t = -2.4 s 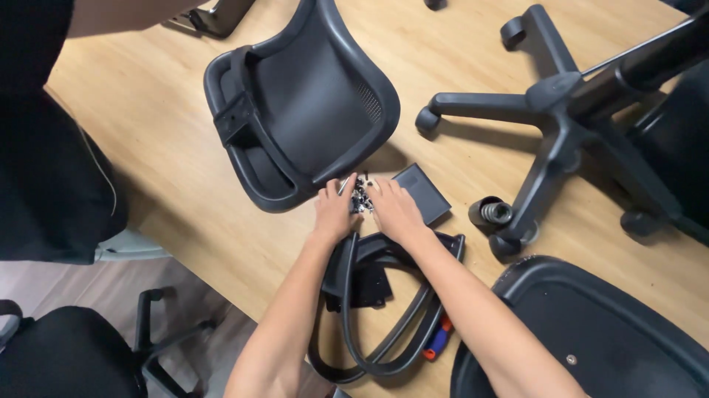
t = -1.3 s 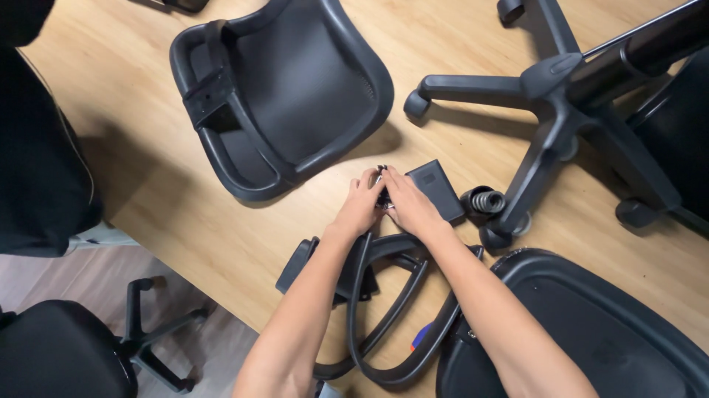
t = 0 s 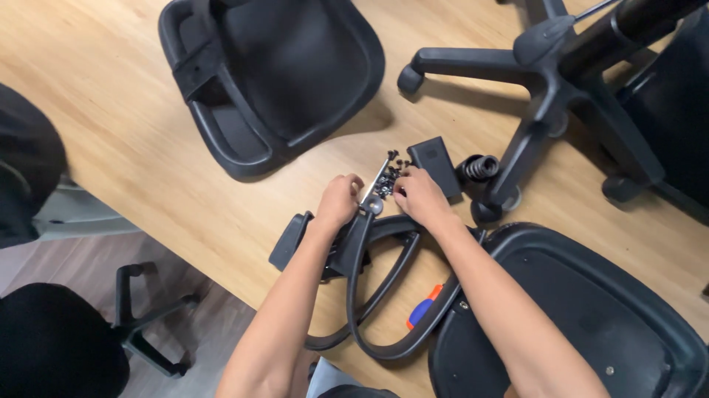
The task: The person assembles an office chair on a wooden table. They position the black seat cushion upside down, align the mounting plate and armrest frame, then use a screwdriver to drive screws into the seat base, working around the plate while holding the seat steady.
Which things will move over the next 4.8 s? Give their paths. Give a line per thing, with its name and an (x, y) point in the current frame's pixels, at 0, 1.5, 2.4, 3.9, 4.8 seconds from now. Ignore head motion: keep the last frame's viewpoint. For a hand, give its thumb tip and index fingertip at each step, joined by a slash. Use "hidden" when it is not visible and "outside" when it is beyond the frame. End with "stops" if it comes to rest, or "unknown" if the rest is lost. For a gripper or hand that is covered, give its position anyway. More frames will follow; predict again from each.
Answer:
left hand: (353, 197)/(359, 185) (371, 204)/(367, 191) (371, 194)/(368, 184) (390, 198)/(381, 183) (463, 224)/(463, 219)
right hand: (394, 196)/(396, 192) (384, 200)/(386, 196) (383, 194)/(388, 191) (405, 184)/(407, 183) (488, 227)/(486, 225)

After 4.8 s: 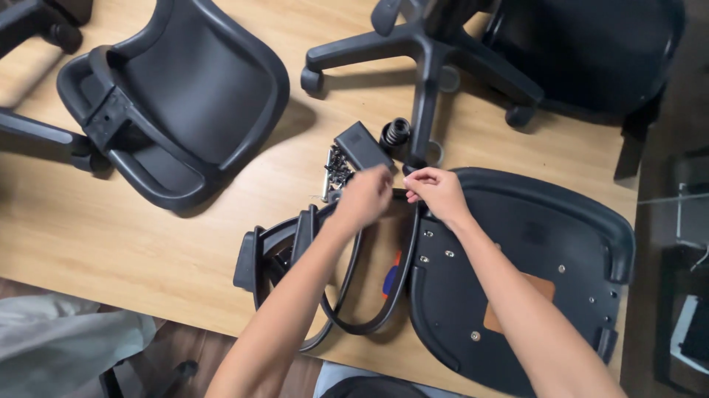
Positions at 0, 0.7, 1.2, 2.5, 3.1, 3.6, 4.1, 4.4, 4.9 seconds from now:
orange and blue screwdriver: (392, 274) (392, 274) (377, 273) (501, 294) (482, 283) (542, 255) (500, 229) (498, 199) (504, 197)
left hand: (386, 185)/(385, 181) (390, 250)/(402, 237) (388, 245)/(386, 245) (530, 272)/(527, 265) (476, 241)/(476, 242) (460, 221)/(463, 215) (468, 222)/(475, 221) (458, 189)/(458, 174) (461, 196)/(454, 174)
right hand: (408, 181)/(407, 181) (500, 234)/(499, 235) (507, 241)/(504, 242) (540, 279)/(539, 264) (480, 282)/(492, 260) (521, 272)/(518, 266) (486, 236)/(493, 227) (484, 204)/(486, 198) (485, 203)/(482, 201)

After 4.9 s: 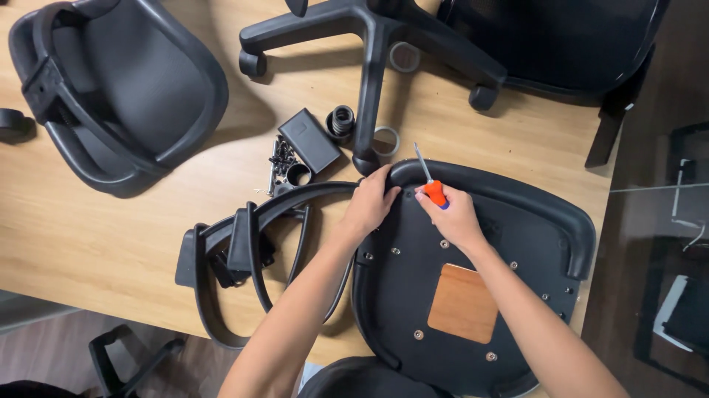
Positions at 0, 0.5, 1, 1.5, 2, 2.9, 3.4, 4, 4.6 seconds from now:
orange and blue screwdriver: (434, 190) (422, 192) (416, 193) (426, 192) (425, 193) (435, 172) (432, 167) (461, 203) (461, 197)
black plastic seat cover: (470, 276) (470, 276) (470, 276) (470, 276) (470, 276) (467, 279) (468, 276) (491, 311) (494, 314)
left hand: (398, 188)/(391, 164) (396, 195)/(389, 168) (396, 207)/(386, 167) (392, 206)/(382, 168) (383, 203)/(382, 171) (380, 191)/(376, 191) (386, 196)/(381, 196) (408, 236)/(406, 230) (386, 196)/(394, 192)
right hand: (418, 196)/(418, 193) (412, 198)/(414, 188) (407, 203)/(407, 192) (412, 197)/(410, 193) (408, 203)/(409, 196) (437, 184)/(436, 164) (438, 186)/(441, 160) (467, 227)/(479, 208) (461, 214)/(464, 195)

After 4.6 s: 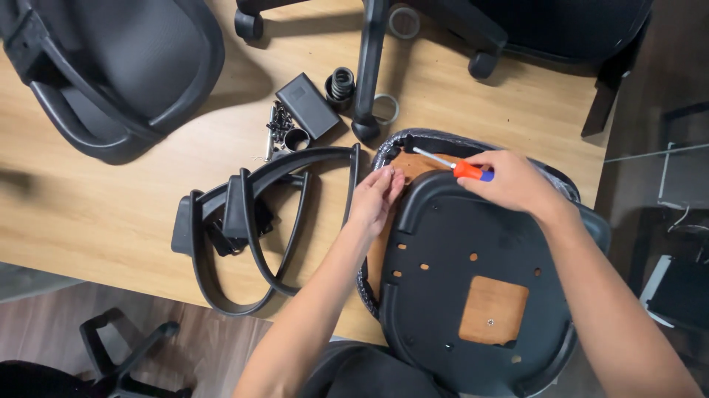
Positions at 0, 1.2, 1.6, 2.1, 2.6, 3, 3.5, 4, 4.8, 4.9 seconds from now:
orange and blue screwdriver: (462, 168) (464, 176) (449, 165) (427, 158) (418, 160) (415, 157) (473, 168) (499, 203) (479, 201) (480, 198)
small silver screw: hidden (412, 166) (411, 166) hidden hidden hidden (429, 183) (448, 206) (441, 207) (441, 204)
left hand: (386, 170)/(393, 166) (408, 165)/(412, 160) (405, 167)/(414, 163) (395, 164)/(407, 160) (396, 167)/(409, 161) (402, 176)/(410, 163) (426, 190)/(428, 182) (445, 217)/(449, 205) (423, 208)/(405, 181) (422, 205)/(405, 181)
right hand: (462, 184)/(465, 166) (466, 192)/(469, 178) (455, 175)/(458, 157) (424, 168)/(433, 151) (416, 170)/(423, 152) (417, 160)/(423, 148) (475, 172)/(485, 150) (503, 208)/(514, 194) (481, 207)/(491, 188) (483, 204)/(493, 185)

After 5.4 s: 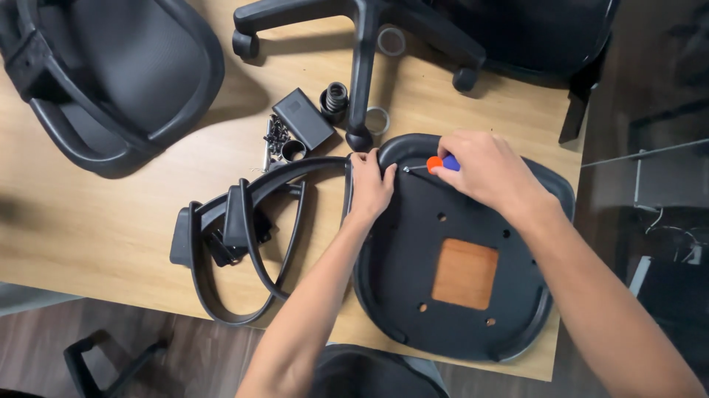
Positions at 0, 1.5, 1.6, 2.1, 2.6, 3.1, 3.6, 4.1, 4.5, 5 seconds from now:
orange and blue screwdriver: (435, 165) (476, 196) (484, 203) (571, 220) (575, 217) (579, 220) (574, 219) (574, 215) stops
small silver screw: (407, 169) (395, 193) stops
left hand: (393, 166)/(375, 148) (390, 205)/(381, 178) (385, 202)/(376, 172) (382, 193)/(371, 164) (381, 196)/(368, 172) (386, 187)/(368, 162) (384, 187)/(370, 154) (386, 189)/(381, 147) (397, 163)/(387, 146) (398, 164)/(385, 149)
right hand: (434, 170)/(445, 157) (483, 210)/(489, 190) (492, 218)/(497, 199) (553, 213)/(571, 209) (548, 220)/(571, 239) (551, 227)/(576, 243) (550, 223)/(571, 235) (553, 225)/(567, 223) (543, 211)/(557, 226) (543, 218)/(557, 226)

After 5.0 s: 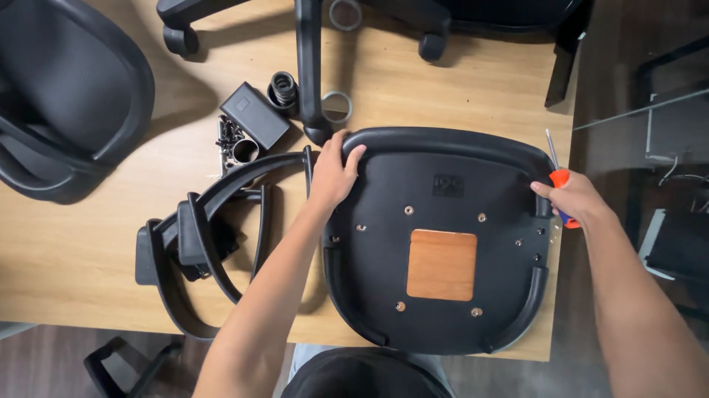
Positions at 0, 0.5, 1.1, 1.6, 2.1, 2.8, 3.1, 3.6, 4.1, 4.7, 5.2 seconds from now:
orange and blue screwdriver: (559, 179) (572, 214) (565, 238) (566, 237) (570, 233) (567, 204) (567, 201) (519, 175) (440, 170) (427, 186) (433, 197)
small silver screw: (358, 181) (358, 181) (358, 181) (358, 181) (358, 181) (358, 181) (358, 181) hidden hidden (368, 166) (375, 176)
left hand: (361, 147)/(348, 132) (349, 230)/(327, 207) (354, 262)/(334, 216) (354, 262)/(326, 219) (352, 261)/(322, 218) (351, 201)/(331, 160) (353, 201)/(329, 160) (351, 193)/(345, 179) (354, 175)/(353, 172) (358, 169)/(369, 158) (366, 176)/(379, 169)
right hand: (532, 186)/(548, 193) (539, 215)/(558, 232) (536, 235)/(544, 242) (541, 234)/(551, 243) (547, 229)/(554, 236) (541, 198)/(548, 202) (542, 200)/(550, 205) (504, 174)/(515, 165) (437, 185)/(437, 159) (427, 202)/(429, 175) (435, 212)/(434, 185)

